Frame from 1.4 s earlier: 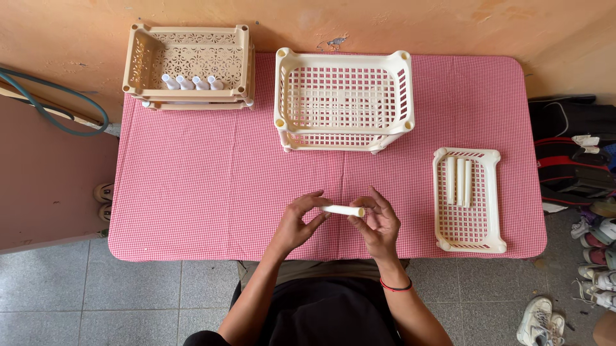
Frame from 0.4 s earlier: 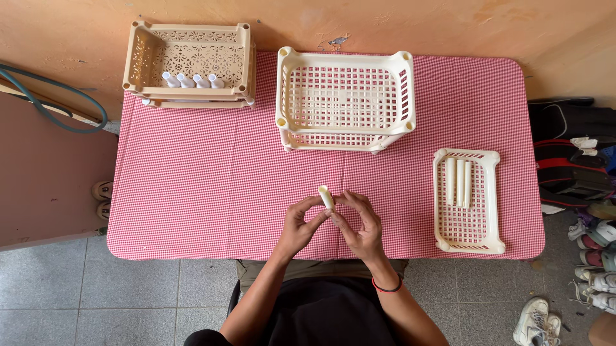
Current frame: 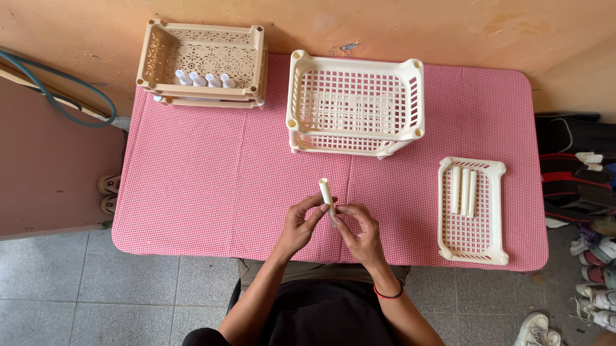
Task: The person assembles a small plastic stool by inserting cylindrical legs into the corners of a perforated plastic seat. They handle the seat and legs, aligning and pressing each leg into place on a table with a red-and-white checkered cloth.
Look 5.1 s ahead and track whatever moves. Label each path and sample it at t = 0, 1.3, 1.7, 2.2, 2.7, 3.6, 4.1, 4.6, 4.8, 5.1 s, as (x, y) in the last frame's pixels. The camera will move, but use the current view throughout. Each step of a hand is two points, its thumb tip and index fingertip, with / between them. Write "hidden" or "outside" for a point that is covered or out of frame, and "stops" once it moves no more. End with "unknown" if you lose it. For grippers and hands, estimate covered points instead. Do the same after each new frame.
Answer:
white perforated plastic basket seat: (355, 101) (355, 101) (355, 107) (356, 120) (360, 127) stops
white cylindrical plastic leg: (326, 193) (392, 171) (402, 156) (417, 149) (432, 147) (352, 176) (347, 175) stops
left hand: (327, 208)/(335, 197) (303, 153)/(275, 118) (307, 160)/(287, 118) (318, 197)/(303, 156) (336, 225)/(323, 182) (328, 188)/(333, 171) (332, 197)/(337, 171) (340, 200)/(338, 178) (339, 199)/(340, 178) (344, 206)/(338, 181)
right hand: (334, 220)/(335, 210) (380, 180)/(382, 173) (391, 166)/(394, 153) (404, 159)/(406, 145) (420, 154)/(429, 134) (342, 192)/(339, 178) (338, 194)/(340, 180) (336, 196)/(343, 180) (338, 197)/(342, 165) (341, 189)/(338, 171)

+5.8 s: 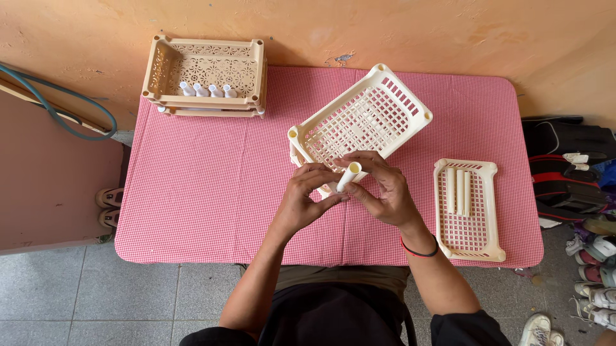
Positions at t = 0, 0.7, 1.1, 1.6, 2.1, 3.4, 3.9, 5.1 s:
right hand: (344, 190)/(341, 170) (344, 189)/(348, 169) (341, 190)/(340, 175) (337, 193)/(342, 175) (344, 191)/(336, 173) (345, 189)/(338, 172) (345, 200)/(341, 157) (346, 194)/(342, 176)

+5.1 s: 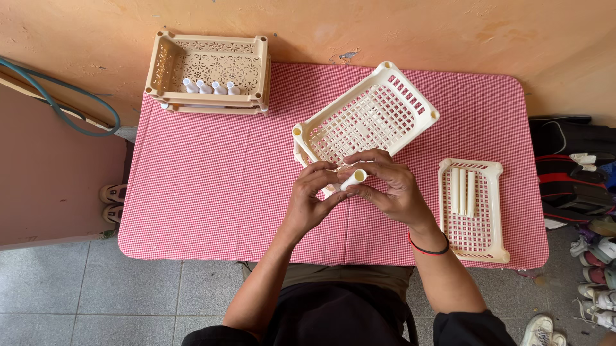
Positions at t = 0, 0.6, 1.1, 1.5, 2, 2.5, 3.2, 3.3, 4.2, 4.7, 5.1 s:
white perforated plastic basket seat: (364, 126) (364, 126) (364, 126) (364, 126) (364, 126) (364, 126) (364, 126) (364, 126) (364, 126) (363, 130) (356, 137)
white cylindrical plastic leg: (353, 180) (351, 181) (352, 179) (351, 179) (352, 181) (350, 181) (355, 191) (354, 192) (350, 185) (346, 183) (303, 161)
left hand: (349, 197)/(347, 176) (353, 202)/(346, 184) (350, 199)/(346, 185) (351, 201)/(344, 176) (348, 199)/(345, 182) (350, 194)/(345, 180) (350, 198)/(346, 181) (349, 198)/(346, 182) (353, 203)/(346, 173) (363, 210)/(317, 169) (324, 175)/(285, 143)
right hand: (349, 194)/(344, 175) (352, 196)/(343, 179) (352, 194)/(344, 177) (348, 195)/(339, 178) (348, 196)/(340, 180) (347, 194)/(340, 178) (350, 194)/(343, 176) (349, 194)/(343, 176) (364, 196)/(360, 150) (425, 124)/(431, 103) (412, 165)/(422, 141)

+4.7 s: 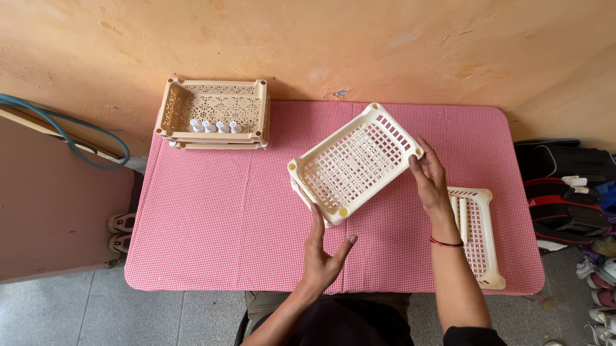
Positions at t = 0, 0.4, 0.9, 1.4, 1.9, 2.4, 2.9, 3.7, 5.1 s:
white cylindrical plastic leg: (340, 213) (299, 195) (289, 182) (287, 175) (287, 175) (287, 175) (287, 175) (287, 175) (283, 136)
white cylindrical plastic leg: (455, 213) (455, 213) (455, 213) (455, 213) (455, 213) (455, 213) (458, 207) (401, 220) (413, 185)
left hand: (355, 240)/(312, 202) (319, 207)/(282, 178) (311, 203)/(264, 183) (395, 240)/(394, 212) (441, 210)/(456, 186) (442, 212)/(457, 181) (445, 213)/(463, 182) (380, 248)/(404, 224) (355, 214)/(346, 182)
right hand: (412, 157)/(417, 137) (400, 197)/(410, 173) (396, 217)/(415, 189) (435, 231)/(454, 218) (447, 236)/(473, 240) (445, 234)/(468, 236) (449, 240)/(475, 234) (397, 233)/(400, 222) (403, 199)/(397, 192)

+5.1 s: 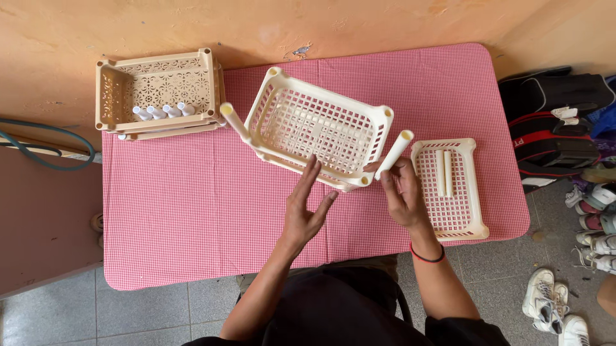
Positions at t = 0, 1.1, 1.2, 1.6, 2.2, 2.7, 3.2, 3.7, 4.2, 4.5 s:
white perforated plastic basket seat: (318, 129) (307, 137) (302, 134) stops
white cylindrical plastic leg: (236, 123) (232, 85) stops
white cylindrical plastic leg: (394, 155) (356, 201) (353, 195) (328, 194) (327, 198) stops
left hand: (336, 194)/(321, 161) (304, 189)/(296, 172) (305, 195)/(303, 182) (314, 216)/(311, 192) (318, 213)/(316, 198) (318, 213)/(315, 197) (318, 211)/(315, 194) stops
right hand: (384, 172)/(378, 165) (341, 215)/(340, 204) (338, 211)/(335, 199) (318, 208)/(315, 197) (316, 219)/(314, 188) (311, 215)/(304, 194) (307, 217)/(305, 195) (313, 215)/(307, 196) (313, 213)/(307, 186) (314, 213)/(310, 195)

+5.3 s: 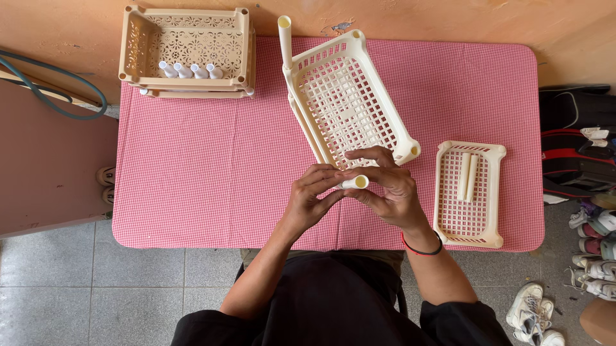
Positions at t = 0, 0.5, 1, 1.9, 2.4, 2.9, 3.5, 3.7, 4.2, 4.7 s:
white perforated plastic basket seat: (349, 110) (349, 110) (349, 110) (352, 111) (355, 113) (361, 107) (363, 112) (358, 112) stops
white cylindrical plastic leg: (286, 41) (286, 41) (286, 41) (286, 41) (298, 40) (348, 4) (393, 7) (387, 5) stops
white cylindrical plastic leg: (355, 183) (355, 183) (355, 181) (356, 183) (352, 183) (311, 151) (294, 123) stops
left hand: (348, 196)/(349, 176) (348, 194)/(348, 176) (348, 194)/(350, 175) (347, 199)/(344, 175) (357, 213)/(330, 170) (331, 179)/(306, 144) (312, 153)/(278, 119) (321, 185)/(297, 183) (434, 206)/(447, 184) (459, 174)/(473, 151)
right hand: (347, 197)/(344, 178) (347, 196)/(341, 178) (344, 197)/(343, 177) (390, 160)/(396, 130) (417, 156)/(415, 133) (373, 194)/(395, 154) (349, 219)/(378, 167) (385, 202)/(409, 167) (451, 205)/(471, 196) (465, 206)/(473, 204)

